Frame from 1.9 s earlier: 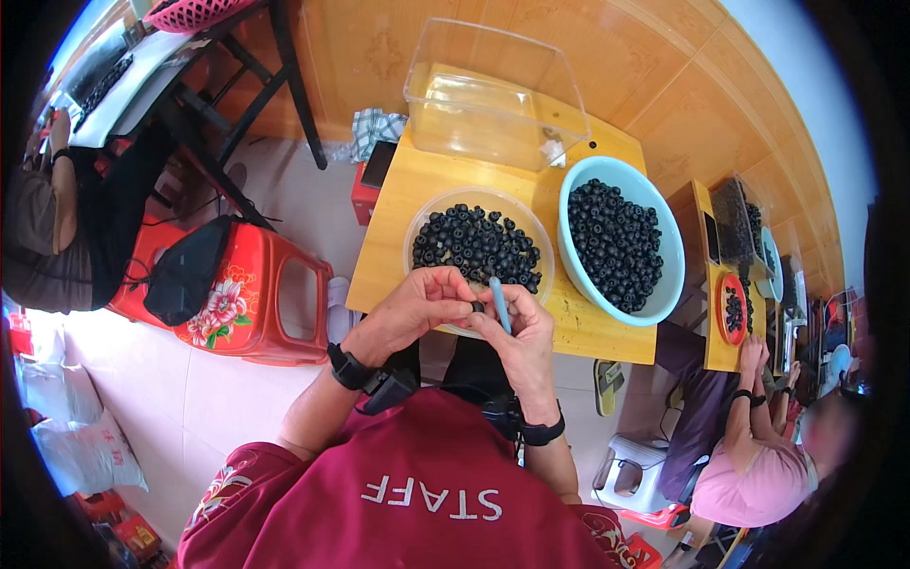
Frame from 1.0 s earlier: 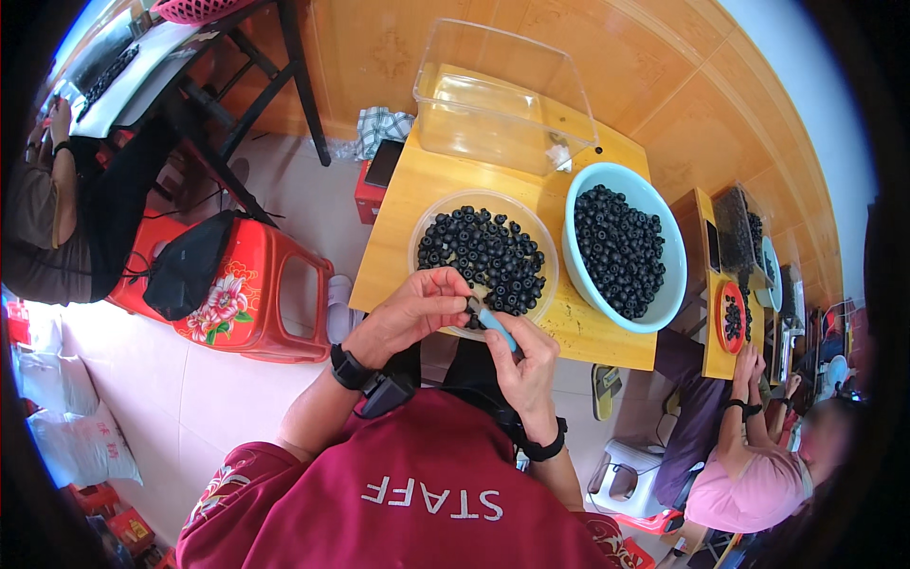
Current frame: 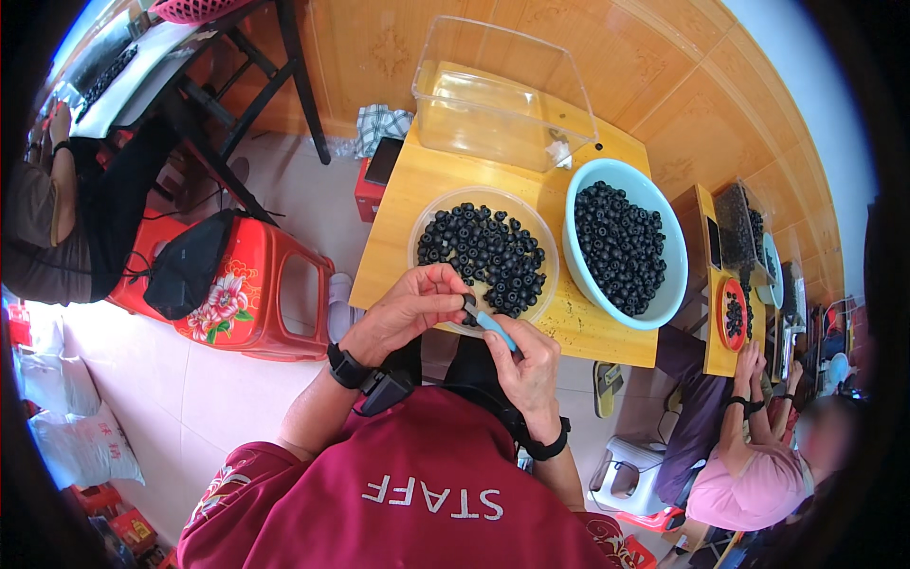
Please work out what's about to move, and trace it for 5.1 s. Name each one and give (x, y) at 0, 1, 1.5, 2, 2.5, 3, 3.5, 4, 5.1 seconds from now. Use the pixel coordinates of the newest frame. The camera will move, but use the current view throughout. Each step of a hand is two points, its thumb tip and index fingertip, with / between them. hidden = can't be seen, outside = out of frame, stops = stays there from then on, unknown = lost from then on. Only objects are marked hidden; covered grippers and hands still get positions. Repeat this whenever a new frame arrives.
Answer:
small blue-handled knife: (491, 324) (499, 328) (665, 266) (613, 278) (612, 278) (495, 315) stops
small black ring-shaped part: (469, 300) (484, 322) hidden hidden hidden hidden hidden hidden hidden
left hand: (459, 298)/(462, 287) (475, 318)/(477, 314) (438, 279)/(439, 275) (464, 304)/(471, 301) (477, 292)/(484, 282) (468, 290)/(479, 278) (465, 292)/(474, 280) (465, 293)/(468, 283) (463, 294)/(465, 283)
right hand: (490, 332)/(494, 321) (475, 331)/(485, 316) (641, 269)/(654, 256) (609, 284)/(613, 283) (605, 286)/(614, 281) (499, 327)/(502, 308) stops

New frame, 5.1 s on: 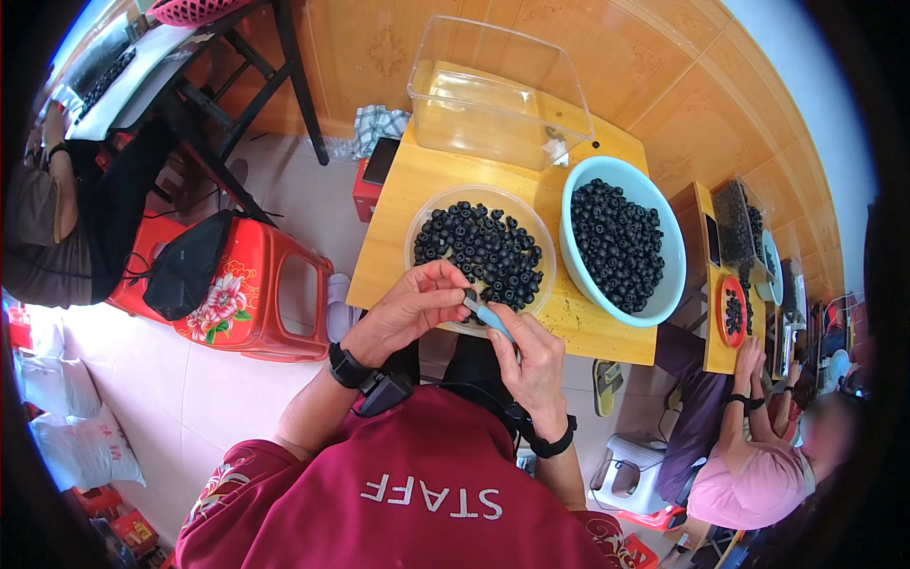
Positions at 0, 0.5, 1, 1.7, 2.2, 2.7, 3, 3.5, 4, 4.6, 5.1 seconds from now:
small blue-handled knife: (489, 317) (487, 318) (515, 297) (631, 270) (622, 269) (615, 287) (511, 313) (495, 313) (493, 306) (510, 294) (499, 289)
small black ring-shaped part: (469, 296) (467, 297) (469, 315) hidden hidden hidden hidden hidden hidden hidden hidden
small black ring-shaped part: hidden hidden hidden hidden hidden (468, 273) (473, 283) (478, 290) (473, 287) (471, 301) (466, 318)
left hand: (459, 292)/(461, 282) (457, 293)/(458, 283) (459, 311)/(462, 301) (448, 284)/(451, 279) (468, 301)/(468, 292) (460, 277)/(463, 268) (464, 285)/(471, 273) (468, 289)/(474, 277) (462, 283)/(464, 279) (458, 297)/(458, 289) (458, 314)/(453, 303)
right hand: (493, 332)/(496, 308) (492, 332)/(496, 309) (513, 310)/(516, 291) (608, 273)/(612, 266) (616, 273)/(619, 272) (604, 288)/(608, 282) (514, 319)/(517, 305) (497, 322)/(500, 306) (496, 314)/(497, 297) (496, 304)/(498, 287) (473, 309)/(474, 301)

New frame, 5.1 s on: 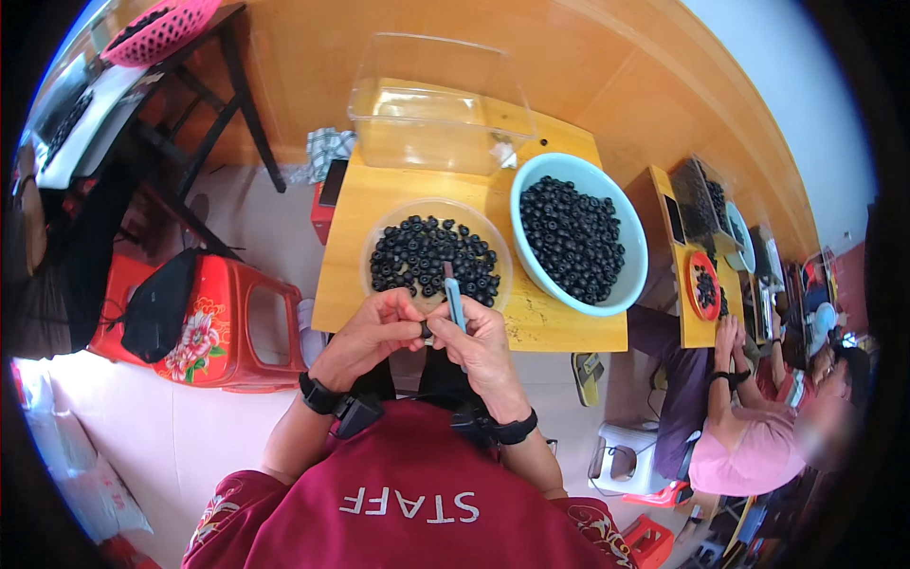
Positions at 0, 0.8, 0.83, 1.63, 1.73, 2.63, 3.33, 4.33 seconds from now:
small blue-handled knife: (454, 297) (604, 259) (605, 254) (532, 302) (525, 304) (445, 319) (474, 298) (459, 308)
small black ring-shaped part: hidden hidden hidden (439, 311) (441, 304) (425, 299) (435, 330) (440, 325)
left hand: (417, 326)/(411, 316) (396, 293)/(398, 288) (393, 290)/(395, 286) (436, 315)/(444, 306) (437, 314)/(440, 301) (414, 296)/(423, 288) (424, 324)/(427, 318) (429, 319)/(432, 315)
right hand: (431, 320)/(431, 312) (573, 265)/(578, 258) (587, 257)/(593, 249) (522, 307)/(525, 299) (514, 310)/(517, 302) (448, 328)/(449, 314) (472, 305)/(475, 295) (440, 321)/(443, 316)

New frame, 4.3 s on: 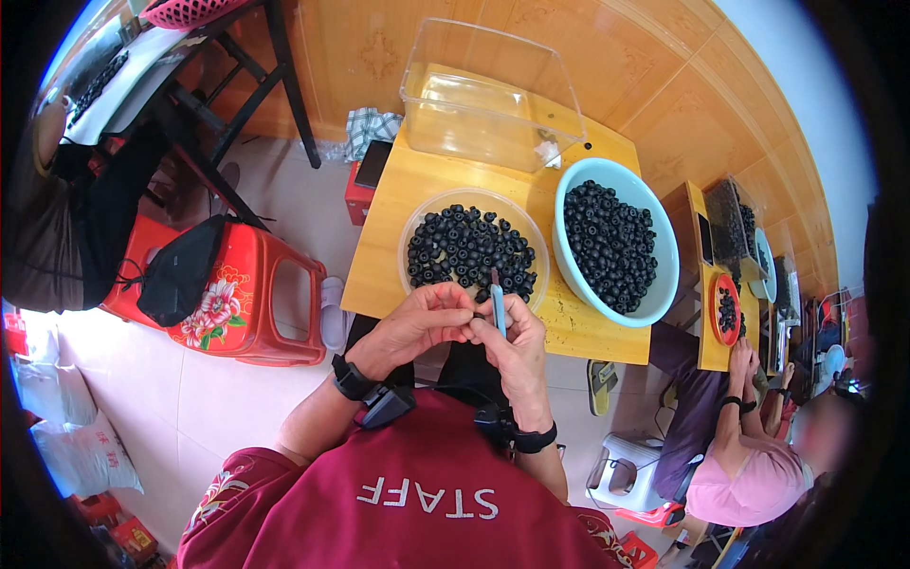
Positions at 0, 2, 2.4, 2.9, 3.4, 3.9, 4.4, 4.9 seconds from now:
small blue-handled knife: (498, 303) (485, 315) (483, 309) (498, 301) (496, 302) (584, 280) (615, 272) (583, 298)
small black ring-shaped part: hidden (468, 293) (464, 293) (472, 307) (468, 320) hidden hidden hidden
left hand: (466, 312)/(469, 307) (456, 292)/(462, 283) (454, 292)/(458, 285) (463, 303)/(463, 295) (462, 318)/(463, 307) (445, 286)/(449, 279) (452, 320)/(454, 314) (448, 327)/(461, 318)
right hand: (476, 315)/(480, 310) (487, 323)/(490, 309) (488, 316)/(492, 300) (478, 317)/(485, 292) (471, 318)/(477, 311) (562, 286)/(565, 285) (607, 274)/(614, 268) (574, 299)/(579, 292)

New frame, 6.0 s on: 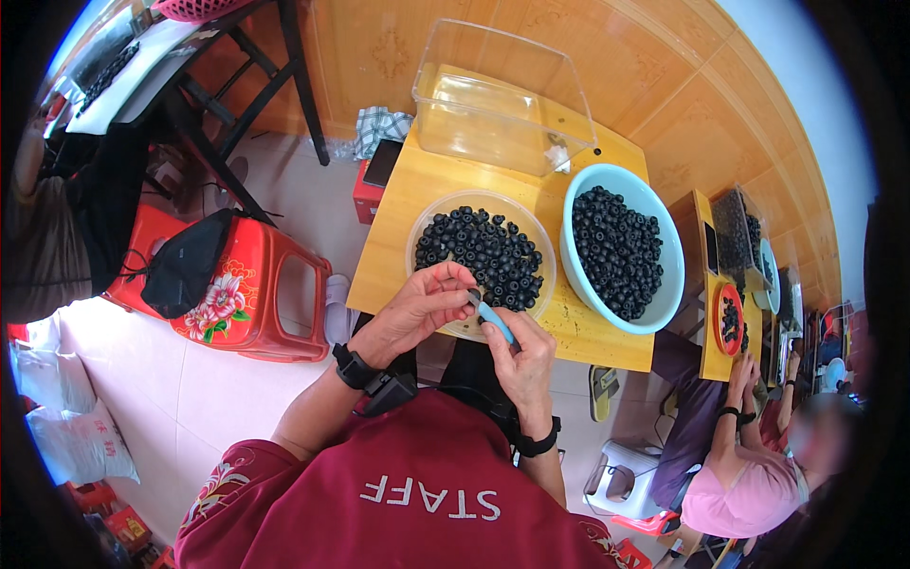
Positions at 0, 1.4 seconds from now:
small blue-handled knife: (491, 316) (501, 295)
small black ring-shaped part: (473, 294) (471, 320)
left hand: (465, 293)/(470, 280) (463, 314)/(457, 306)
right hand: (488, 325)/(493, 315) (479, 315)/(477, 305)

